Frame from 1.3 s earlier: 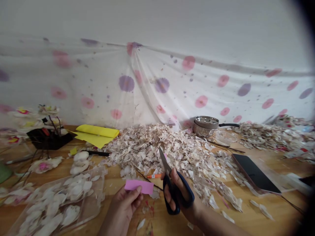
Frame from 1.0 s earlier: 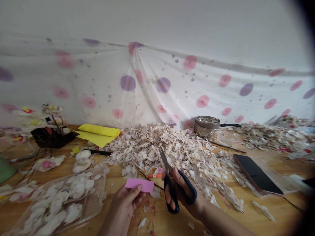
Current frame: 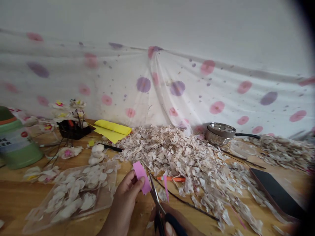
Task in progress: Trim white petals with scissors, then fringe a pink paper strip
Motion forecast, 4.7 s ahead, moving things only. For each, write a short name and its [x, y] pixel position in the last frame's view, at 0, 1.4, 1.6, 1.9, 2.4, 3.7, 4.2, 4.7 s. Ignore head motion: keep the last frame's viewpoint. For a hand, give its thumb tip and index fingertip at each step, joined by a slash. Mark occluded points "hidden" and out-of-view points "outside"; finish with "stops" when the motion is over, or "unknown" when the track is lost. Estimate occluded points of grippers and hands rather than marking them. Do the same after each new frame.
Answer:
right hand: [164, 226]/[152, 223] [158, 227]/[151, 224] stops

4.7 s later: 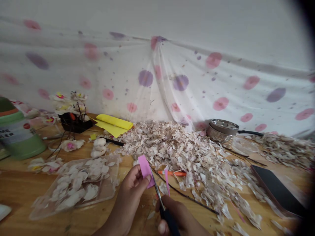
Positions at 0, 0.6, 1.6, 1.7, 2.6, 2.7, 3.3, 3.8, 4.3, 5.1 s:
scissors with dark blue handles: [162, 203] [161, 203] [161, 203] [161, 204] [164, 203] [165, 203] [164, 202] [164, 201] [165, 199] [180, 183]
pink paper strip: [146, 171] [146, 171] [145, 171] [145, 171] [152, 179] [153, 180] [153, 180] [153, 179] [152, 179] [153, 177]
left hand: [152, 173]/[151, 169] [152, 172]/[151, 169] [149, 169]/[149, 168] [149, 170]/[149, 168] [158, 179]/[158, 180] [158, 180]/[158, 181] [158, 180]/[158, 181] [158, 179]/[158, 179] [158, 179]/[158, 180] [158, 176]/[154, 174]

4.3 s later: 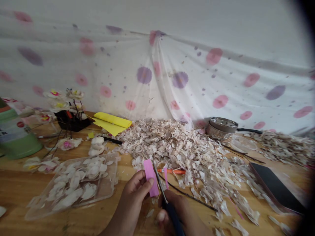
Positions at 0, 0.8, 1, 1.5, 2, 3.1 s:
scissors with dark blue handles: [164, 198] [180, 181] [178, 180] [195, 168] [196, 176] [188, 190]
pink paper strip: [151, 178] [152, 176] [148, 170] [163, 192] [161, 169] [167, 185]
left hand: [157, 178]/[157, 179] [157, 174]/[153, 173] [154, 171]/[151, 173] [168, 195]/[167, 191] [167, 167]/[164, 167] [171, 190]/[167, 185]
right hand: [158, 215]/[161, 215] [169, 193]/[170, 184] [162, 200]/[170, 184] [181, 173]/[187, 164] [185, 182]/[185, 168] [176, 197]/[178, 184]

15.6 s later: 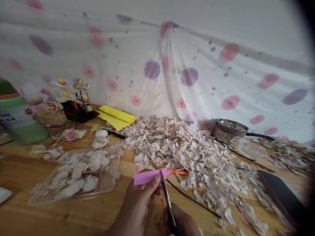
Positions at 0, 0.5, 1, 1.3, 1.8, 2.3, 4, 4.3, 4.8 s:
left hand: [164, 176]/[157, 178] [164, 176]/[157, 176] [160, 175]/[156, 176] [160, 174]/[156, 174] [166, 177]/[160, 178] [166, 177]/[160, 178] [163, 173]/[157, 173] [161, 172]/[155, 170] [161, 171]/[154, 169]
right hand: [168, 234]/[166, 226] [169, 234]/[166, 226] outside/[169, 227] outside/[170, 227] outside/[169, 227] [170, 235]/[165, 226] [173, 232]/[170, 227] [175, 235]/[169, 227] [158, 220]/[166, 230]

